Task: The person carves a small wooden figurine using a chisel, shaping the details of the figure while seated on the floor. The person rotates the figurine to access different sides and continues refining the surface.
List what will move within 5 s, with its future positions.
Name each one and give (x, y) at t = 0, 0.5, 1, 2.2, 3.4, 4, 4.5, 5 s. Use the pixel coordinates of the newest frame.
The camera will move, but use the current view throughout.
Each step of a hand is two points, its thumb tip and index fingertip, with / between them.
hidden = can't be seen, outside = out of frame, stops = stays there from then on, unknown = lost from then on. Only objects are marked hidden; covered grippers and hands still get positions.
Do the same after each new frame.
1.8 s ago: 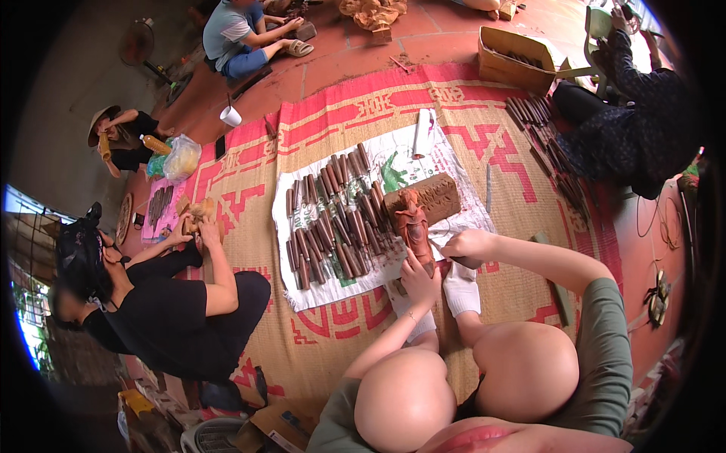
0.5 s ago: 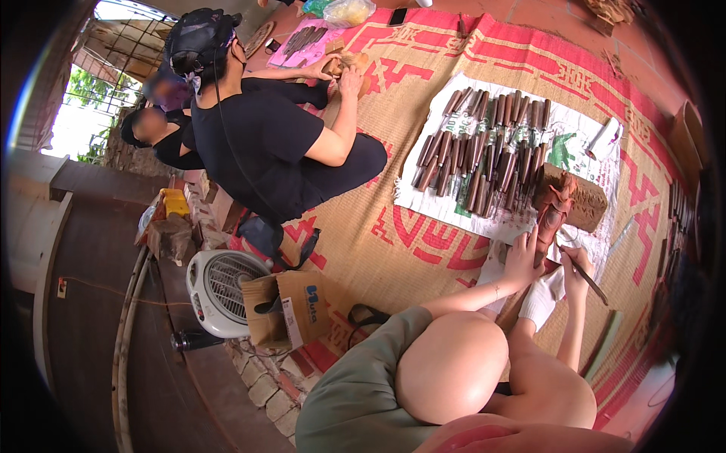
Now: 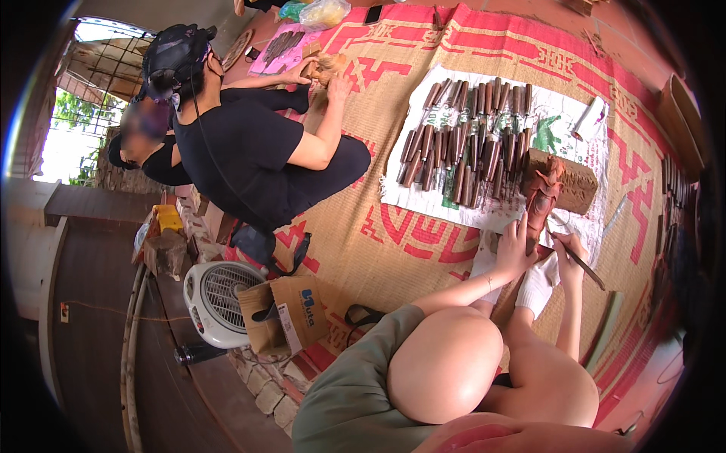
long dark flat chisel: (579, 262) (577, 261) (572, 262) (553, 261) (550, 262) (551, 256) (556, 262) (552, 266)
right hand: (558, 242)/(559, 240) (556, 243)/(556, 240) (550, 244)/(551, 241) (543, 235)/(545, 235) (541, 238)/(543, 239) (545, 240)/(548, 237) (540, 249)/(542, 245) (542, 245)/(543, 242)

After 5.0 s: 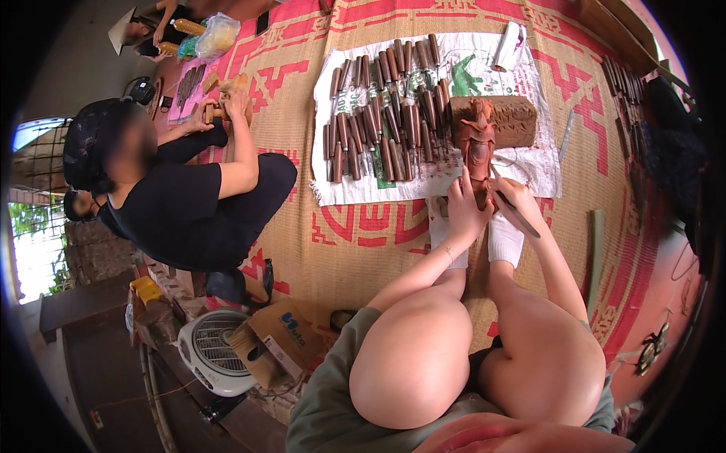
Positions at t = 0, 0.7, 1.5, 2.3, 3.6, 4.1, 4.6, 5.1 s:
long dark flat chisel: (514, 212) (515, 211) (529, 208) (520, 192) (535, 161) (534, 145) (522, 120) (514, 100)
right hand: (496, 193)/(496, 190) (494, 191)/(494, 184) (499, 188)/(501, 184) (495, 171)/(496, 165) (503, 147)/(499, 145) (494, 138)/(495, 136) (484, 137)/(489, 121) (485, 133)/(495, 131)

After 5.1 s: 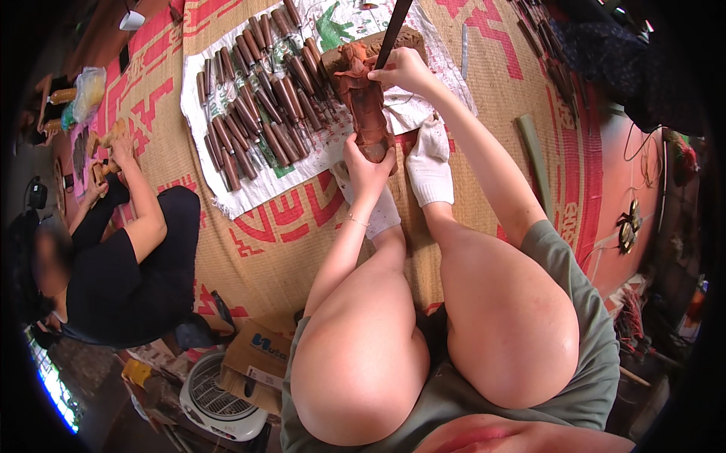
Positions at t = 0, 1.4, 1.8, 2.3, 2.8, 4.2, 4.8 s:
long dark flat chisel: (391, 33) (396, 39) (398, 34) (401, 38) (397, 37) (372, 31) (351, 31)
right hand: (368, 77)/(380, 72) (368, 82)/(368, 74) (368, 77)/(371, 68) (370, 78)/(366, 66) (368, 79)/(364, 68) (362, 81)/(373, 74) (356, 82)/(370, 74)

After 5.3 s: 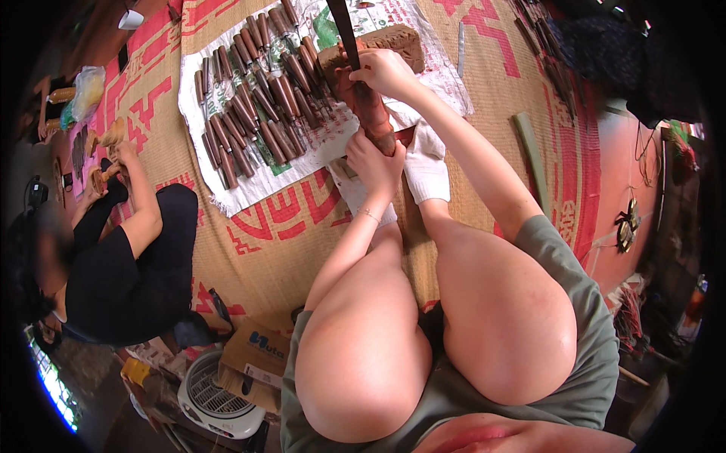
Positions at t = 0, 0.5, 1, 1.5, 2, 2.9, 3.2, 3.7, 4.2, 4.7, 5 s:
long dark flat chisel: (345, 27) (375, 30) (359, 29) (359, 26) (376, 27) (356, 22) (410, 30) (440, 87) (432, 79) stops
right hand: (352, 78)/(364, 71) (361, 76)/(354, 60) (356, 76)/(367, 68) (357, 72)/(353, 57) (359, 73)/(353, 60) (355, 72)/(366, 70) (377, 67)/(375, 64) (391, 84)/(397, 87) (387, 79)/(393, 78) stops

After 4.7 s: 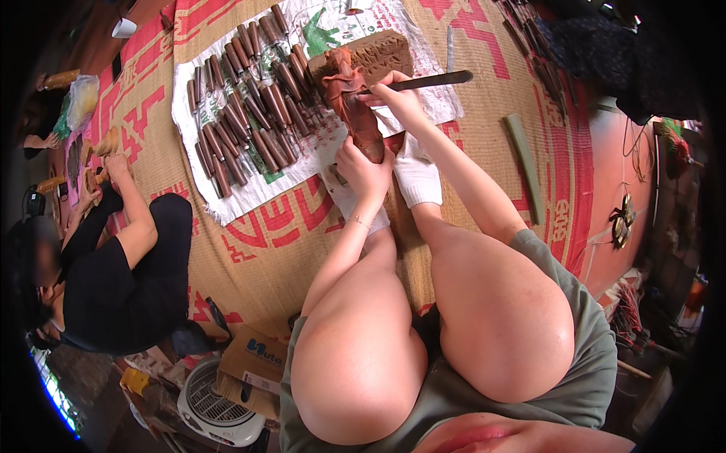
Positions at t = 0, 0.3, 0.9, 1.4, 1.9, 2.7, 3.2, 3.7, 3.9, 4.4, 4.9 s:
long dark flat chisel: (417, 83) (421, 86) (418, 86) (411, 82) (422, 84) (414, 69) (380, 48) (365, 44) stops
left hand: (387, 148)/(351, 136) (387, 148)/(352, 136) (388, 149)/(352, 136) (388, 148)/(354, 135) (388, 148)/(352, 136) (368, 158)/(337, 139) (376, 153)/(338, 138) stops
right hand: (373, 85)/(381, 84) (376, 86)/(384, 85) (373, 84)/(381, 86) (364, 86)/(373, 86) (375, 85)/(376, 83) (372, 88)/(372, 86) (349, 85)/(353, 75) (349, 94)/(356, 80) (345, 85)/(359, 78) (347, 86)/(350, 76) (346, 88)/(351, 78)

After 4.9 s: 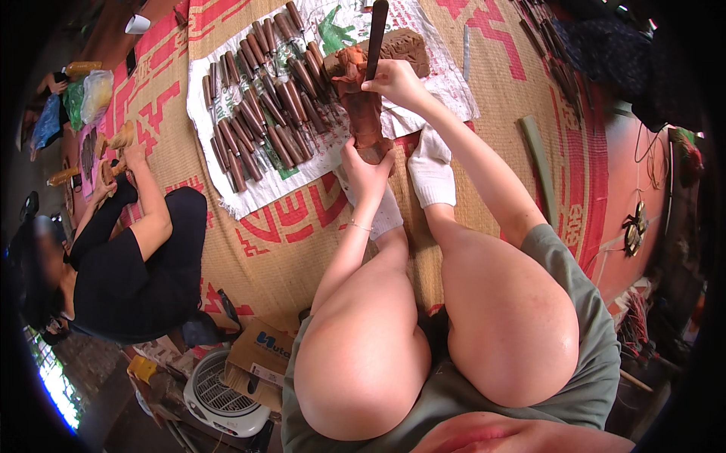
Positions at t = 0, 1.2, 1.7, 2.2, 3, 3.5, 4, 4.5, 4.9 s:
long dark flat chisel: (375, 41) (386, 41) (389, 36) (373, 31) (374, 36) (378, 31) (380, 33) (381, 37) (390, 35)

